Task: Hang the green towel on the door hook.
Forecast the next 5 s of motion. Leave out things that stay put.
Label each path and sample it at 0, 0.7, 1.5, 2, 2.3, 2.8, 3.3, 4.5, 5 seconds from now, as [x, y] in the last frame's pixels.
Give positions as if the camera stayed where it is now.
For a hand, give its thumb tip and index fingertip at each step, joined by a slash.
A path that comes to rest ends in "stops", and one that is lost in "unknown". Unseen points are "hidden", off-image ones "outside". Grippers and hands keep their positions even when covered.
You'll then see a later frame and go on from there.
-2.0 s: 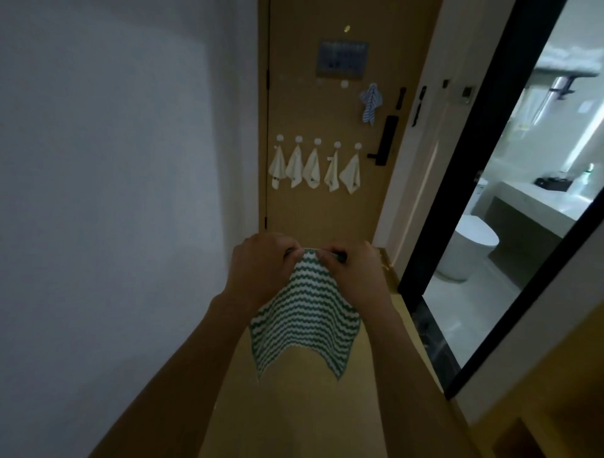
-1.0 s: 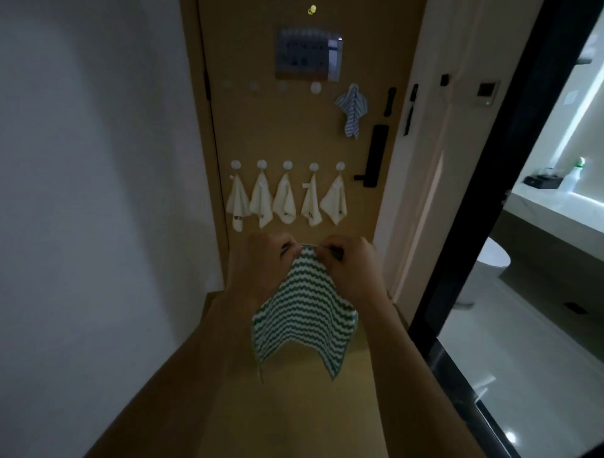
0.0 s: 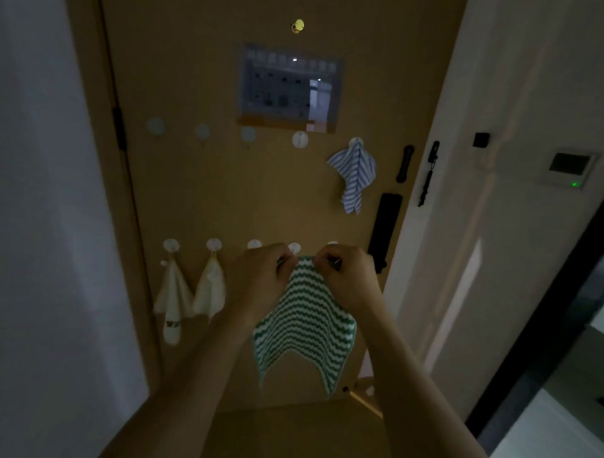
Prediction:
dark green and white striped towel: [306, 319] [296, 209] [300, 170] [298, 162] [298, 162] [298, 162] hidden hidden hidden
left hand: [295, 253]/[292, 265] [289, 177]/[286, 181] unknown
right hand: [319, 256]/[319, 270] [304, 179]/[303, 185] [309, 149]/[308, 154] [300, 179]/[299, 182] [254, 198]/[258, 190] [168, 246]/[166, 226] [112, 350]/[83, 328] unknown

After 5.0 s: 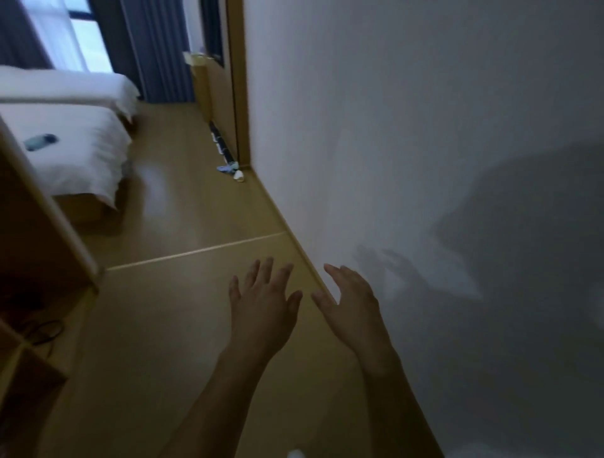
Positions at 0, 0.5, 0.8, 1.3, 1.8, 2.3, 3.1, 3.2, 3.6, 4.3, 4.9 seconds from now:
left hand: [299, 286]/[290, 256] [254, 198]/[240, 182] [232, 179]/[221, 167] [200, 140]/[194, 132] [192, 123]/[185, 115] [198, 111]/[193, 106] [198, 97]/[196, 94] [197, 97]/[195, 95] [198, 93]/[195, 91] [206, 105]/[205, 104] [206, 123]/[207, 123]
right hand: [312, 287]/[326, 261] [264, 200]/[271, 185] [240, 179]/[246, 169] [208, 143]/[216, 136] [199, 124]/[204, 119] [204, 113]/[207, 110] [202, 99]/[207, 98] [201, 98]/[206, 97] [203, 96]/[205, 96] [212, 108]/[215, 110] [214, 125]/[218, 128]

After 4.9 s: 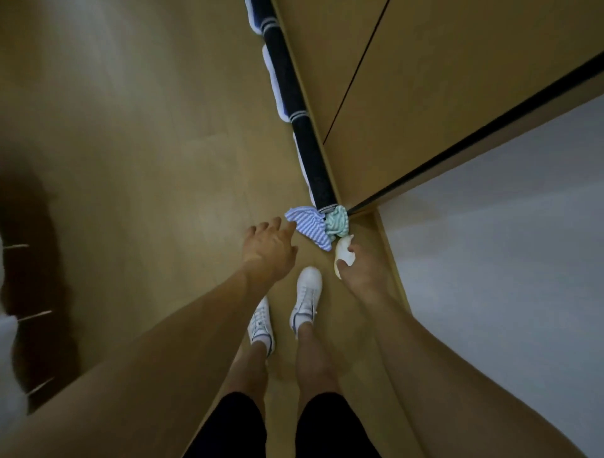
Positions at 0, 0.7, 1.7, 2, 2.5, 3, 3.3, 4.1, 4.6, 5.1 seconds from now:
light green and white striped towel: [337, 222] [337, 222] [337, 202] [346, 188] [590, 217] hidden hidden hidden hidden hidden
left hand: [297, 243]/[293, 217] [315, 237]/[315, 223] [327, 203]/[336, 176] [341, 173]/[371, 144] outside unknown
right hand: [339, 262]/[347, 251] [328, 237]/[335, 229] [345, 216]/[345, 202] [371, 199]/[362, 181] outside unknown

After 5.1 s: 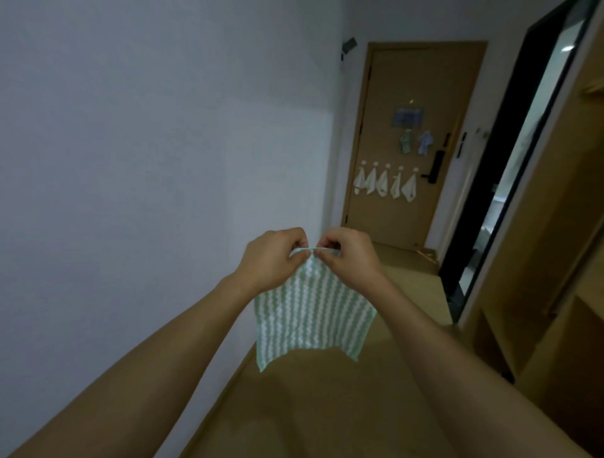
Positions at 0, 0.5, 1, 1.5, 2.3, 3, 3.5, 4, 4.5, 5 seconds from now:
light green and white striped towel: [311, 307] [312, 242] [322, 213] [347, 185] [362, 169] [368, 160] [373, 154] [376, 148] [383, 149] [390, 143]
left hand: [309, 249]/[303, 251] [316, 201]/[311, 200] [324, 184]/[322, 187] [350, 163]/[347, 166] [367, 154]/[365, 156] [370, 146]/[369, 147] [373, 141]/[372, 143] [378, 138]/[377, 139] [384, 137]/[383, 138] [390, 131]/[389, 134]
right hand: [316, 250]/[318, 253] [324, 203]/[324, 205] [333, 187]/[331, 189] [353, 165]/[352, 166] [371, 157]/[372, 160] [373, 148]/[373, 149] [377, 143]/[377, 145] [382, 139]/[381, 140] [388, 138]/[388, 140] [397, 132]/[397, 135]

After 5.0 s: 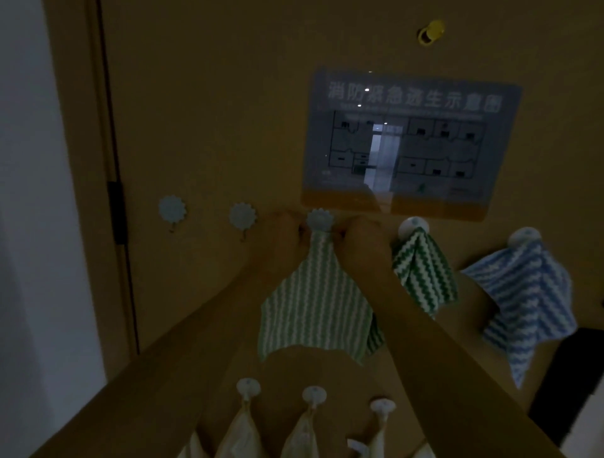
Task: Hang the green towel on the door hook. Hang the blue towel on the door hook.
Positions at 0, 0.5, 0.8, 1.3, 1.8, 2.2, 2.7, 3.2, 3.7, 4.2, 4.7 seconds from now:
light green and white striped towel: [316, 302] [309, 310] [308, 315] [300, 326] [300, 326] [300, 326] hidden hidden hidden hidden hidden
left hand: [303, 226]/[297, 243] [291, 257]/[283, 279] [276, 287]/[272, 313] [214, 377]/[206, 326] outside outside unknown
right hand: [343, 230]/[344, 240] [337, 269]/[346, 289] [327, 294]/[343, 323] [263, 388]/[293, 350] outside/[160, 396] outside unknown

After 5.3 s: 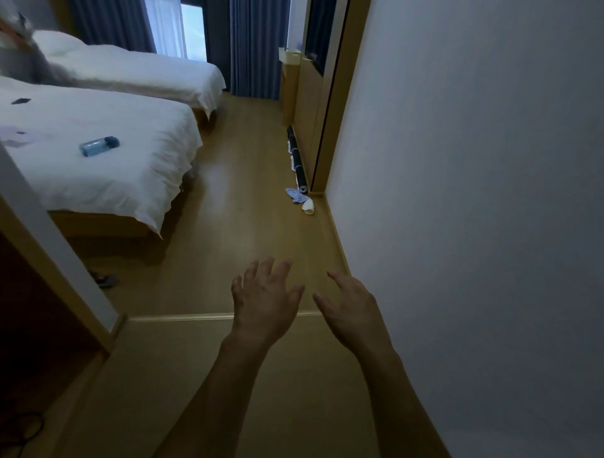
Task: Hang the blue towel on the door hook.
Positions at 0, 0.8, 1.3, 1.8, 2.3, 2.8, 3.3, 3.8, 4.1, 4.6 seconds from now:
blue and white striped towel: [296, 195] [296, 195] [296, 195] [296, 195] [296, 195] [296, 195] [296, 195] [296, 195] [296, 195] [295, 183]
left hand: [301, 279]/[289, 254] [312, 163]/[304, 153] [306, 132]/[302, 127] [296, 114]/[294, 109] [287, 110]/[285, 107] [289, 127]/[288, 127] [288, 152]/[289, 152] [292, 186]/[293, 185] [291, 193]/[293, 192] [293, 180]/[296, 178]
right hand: [314, 289]/[328, 265] [317, 166]/[321, 159] [310, 134]/[316, 130] [303, 119]/[307, 119] [296, 117]/[296, 116] [297, 128]/[299, 131] [299, 155]/[301, 157] [296, 189]/[297, 191] [294, 196]/[296, 200] [296, 182]/[297, 184]

